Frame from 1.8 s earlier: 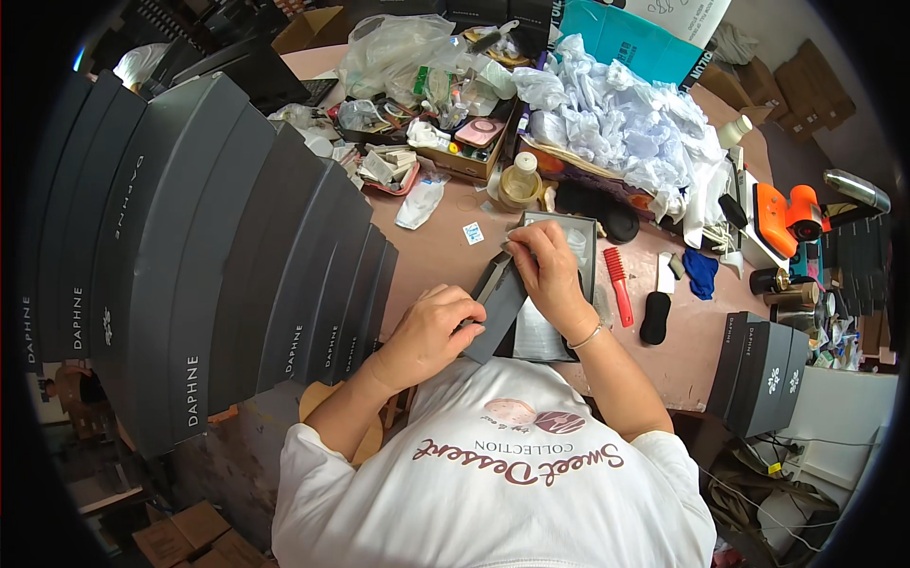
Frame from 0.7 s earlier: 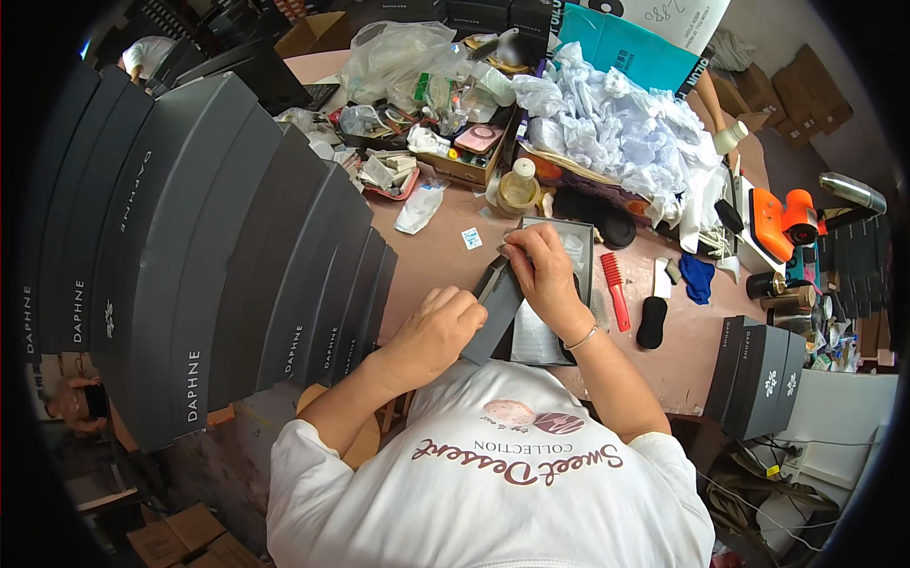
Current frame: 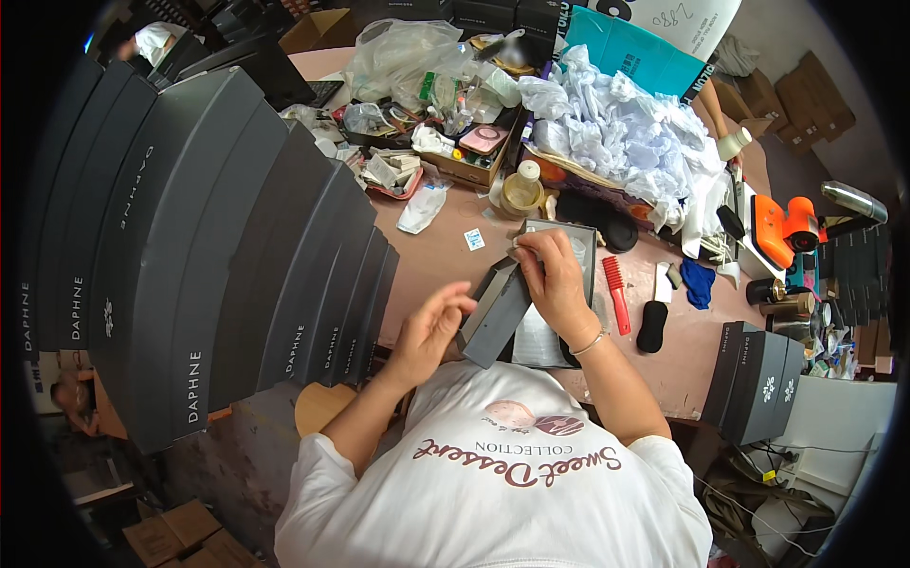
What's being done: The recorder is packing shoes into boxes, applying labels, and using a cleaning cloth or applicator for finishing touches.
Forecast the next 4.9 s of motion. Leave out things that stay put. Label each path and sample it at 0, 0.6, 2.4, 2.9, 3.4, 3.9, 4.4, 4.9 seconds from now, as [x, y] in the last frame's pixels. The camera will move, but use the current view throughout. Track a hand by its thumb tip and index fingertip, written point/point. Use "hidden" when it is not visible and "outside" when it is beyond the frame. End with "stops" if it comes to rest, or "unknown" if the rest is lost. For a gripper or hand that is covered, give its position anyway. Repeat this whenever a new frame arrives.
dark gray shoebox lid: [493, 312] [497, 313] [501, 307] [512, 308] stops
strip of clear tape: [496, 281] [512, 281] [523, 311] [537, 297] [543, 289] stops
left hand: [463, 316]/[467, 292] [502, 345]/[504, 324] [520, 361]/[524, 327] [523, 361]/[528, 329] [526, 357]/[531, 326] [531, 361]/[535, 328] stops
right hand: [520, 253]/[522, 242] [524, 268]/[526, 256] [542, 311]/[540, 298] [541, 304]/[539, 297] [543, 300]/[539, 280] [548, 304]/[545, 289] stops

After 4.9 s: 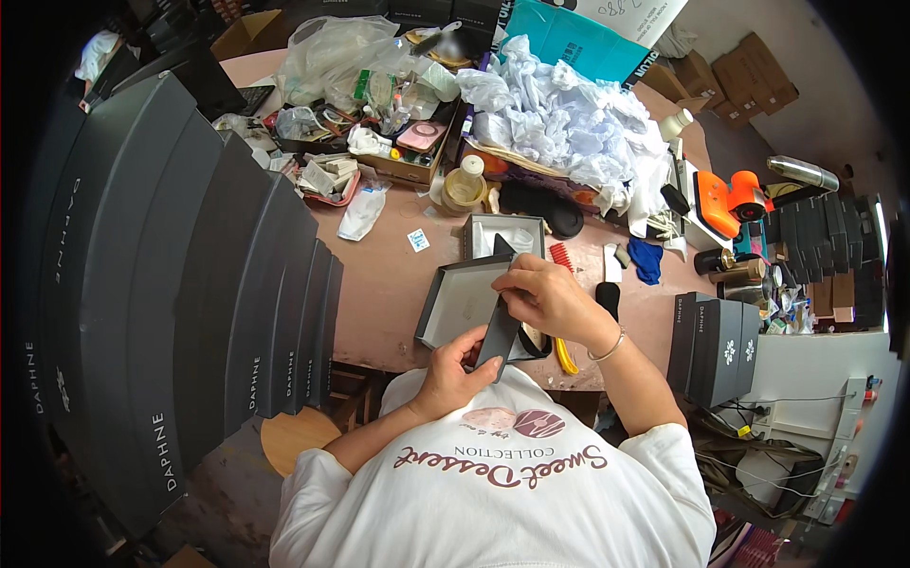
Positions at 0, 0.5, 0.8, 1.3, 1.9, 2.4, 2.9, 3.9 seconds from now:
strip of clear tape: [505, 291] [506, 297] [505, 292] [508, 298] [510, 290] [509, 290] [507, 290] [542, 274]
right hand: [509, 303]/[504, 291] [509, 305]/[504, 293] [509, 302]/[503, 290] [512, 303]/[502, 290] [511, 298]/[504, 285] [512, 301]/[506, 287] [515, 303]/[507, 291] [549, 239]/[549, 233]

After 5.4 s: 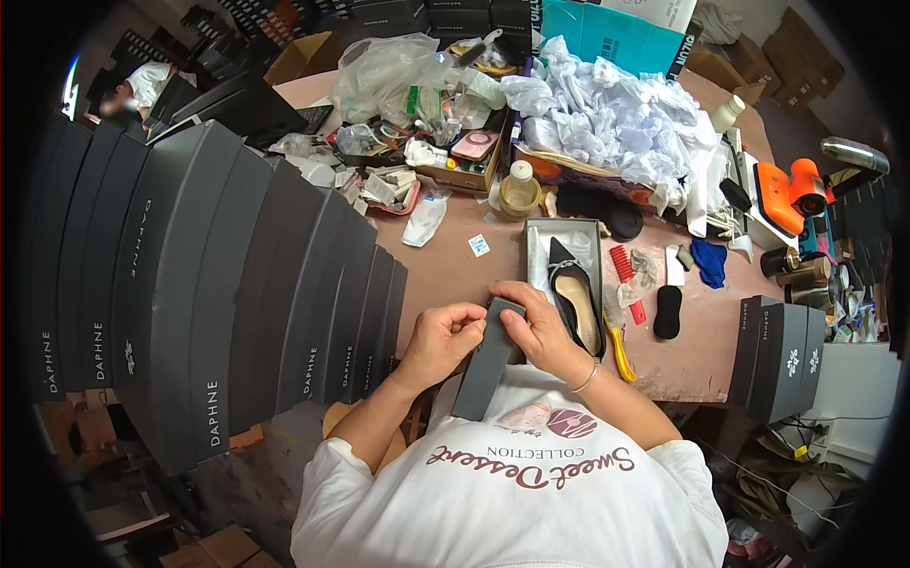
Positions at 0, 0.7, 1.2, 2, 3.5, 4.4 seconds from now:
left hand: [482, 324]/[488, 317] [477, 322]/[472, 321] [476, 329]/[469, 323] [475, 330]/[480, 329] [461, 333]/[464, 335] [471, 330]/[462, 334]

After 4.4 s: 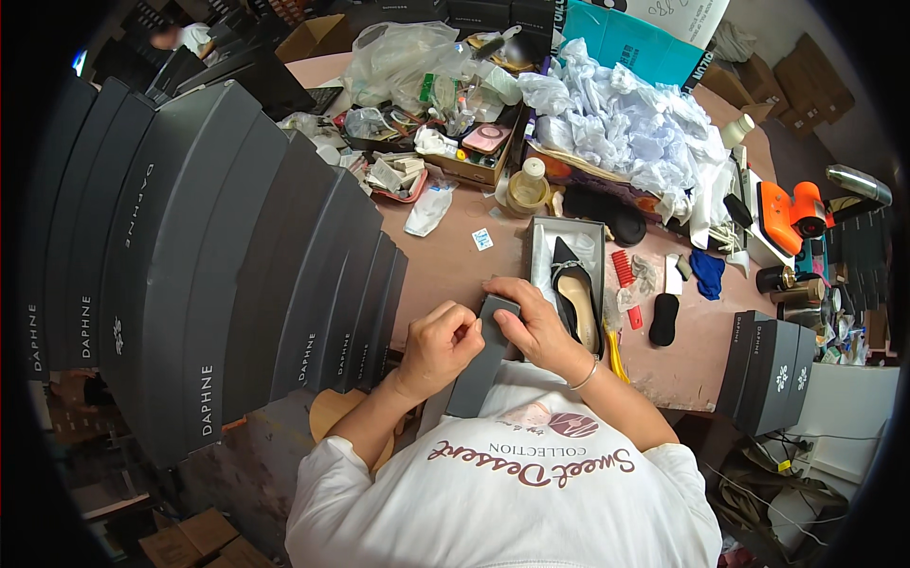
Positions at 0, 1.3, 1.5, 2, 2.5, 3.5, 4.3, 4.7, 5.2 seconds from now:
left hand: [478, 324]/[468, 327] [460, 314]/[445, 323] [475, 318]/[453, 321] [483, 327]/[466, 333] [481, 330]/[465, 343] [489, 328]/[495, 332] [497, 332]/[493, 332] [488, 337]/[488, 337] [477, 329]/[476, 335]
right hand: [495, 318]/[491, 288] [483, 307]/[477, 284] [483, 306]/[477, 283] [500, 314]/[497, 285] [504, 318]/[497, 288] [512, 307]/[506, 282] [516, 314]/[511, 286] [514, 315]/[509, 287] [505, 315]/[500, 286]

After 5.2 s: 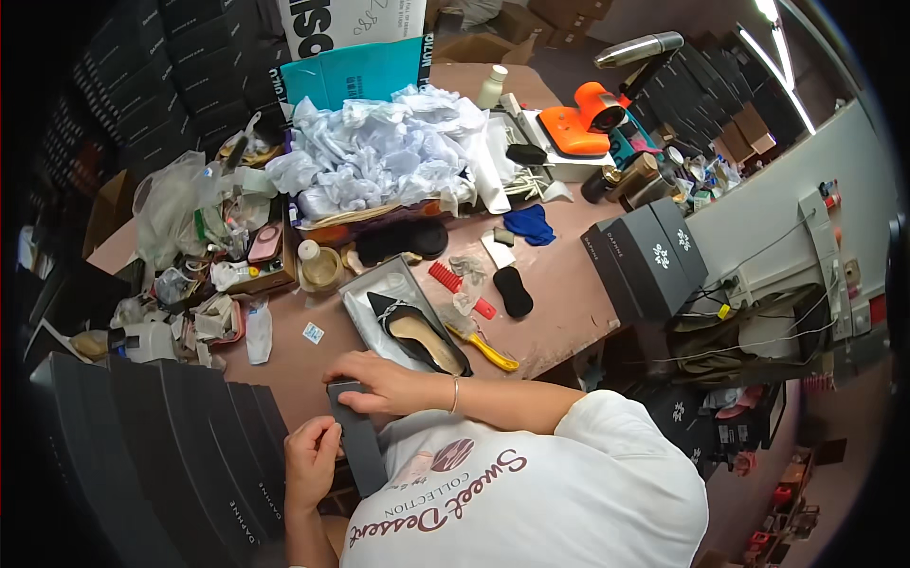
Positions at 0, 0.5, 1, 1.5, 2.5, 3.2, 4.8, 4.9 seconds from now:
dark gray shoebox lid: [357, 439] [377, 433] [381, 435] [377, 430] [373, 437] [363, 427] [396, 426] [396, 427]
left hand: [334, 427]/[339, 431] [332, 424]/[345, 423] [347, 426]/[347, 429] [348, 436]/[349, 432] [309, 398]/[322, 406] [334, 408]/[334, 411] [365, 430]/[358, 427] [364, 429]/[357, 427]
right hand: [345, 403]/[329, 380] [355, 397]/[337, 375] [357, 399]/[339, 378] [351, 401]/[332, 380] [359, 409]/[338, 385] [364, 391]/[349, 369] [377, 398]/[357, 373] [377, 398]/[356, 373]

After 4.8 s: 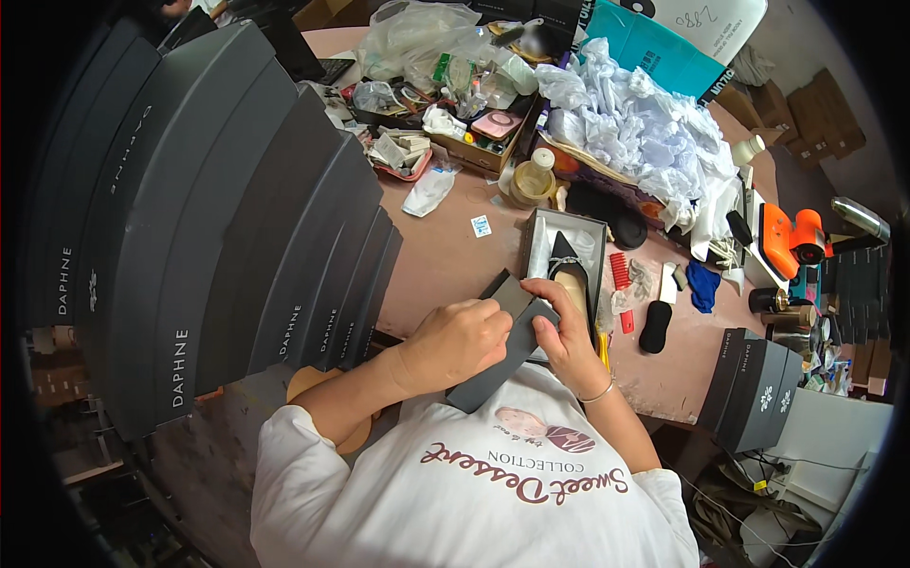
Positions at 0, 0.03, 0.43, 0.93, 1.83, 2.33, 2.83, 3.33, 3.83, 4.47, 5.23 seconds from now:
dark gray shoebox lid: [496, 355] [495, 356] [489, 344] [484, 361] [477, 360] [497, 342] stops
left hand: [500, 339]/[497, 332] [499, 338]/[497, 331] [480, 301]/[477, 294] [519, 310]/[519, 306] [503, 309]/[497, 309] [520, 288]/[529, 279] [614, 303]/[613, 306] [625, 320]/[626, 317] [623, 338]/[617, 395] [658, 409]/[662, 437] [648, 447]/[649, 458]
right hand: [533, 321]/[531, 287] [532, 321]/[530, 287] [531, 323]/[528, 289] [524, 329]/[524, 292] [511, 354]/[515, 310] [527, 335]/[527, 293] [617, 330]/[633, 308] [633, 338]/[636, 329] [655, 416]/[658, 397] [680, 437]/[683, 434] [653, 477]/[659, 476]

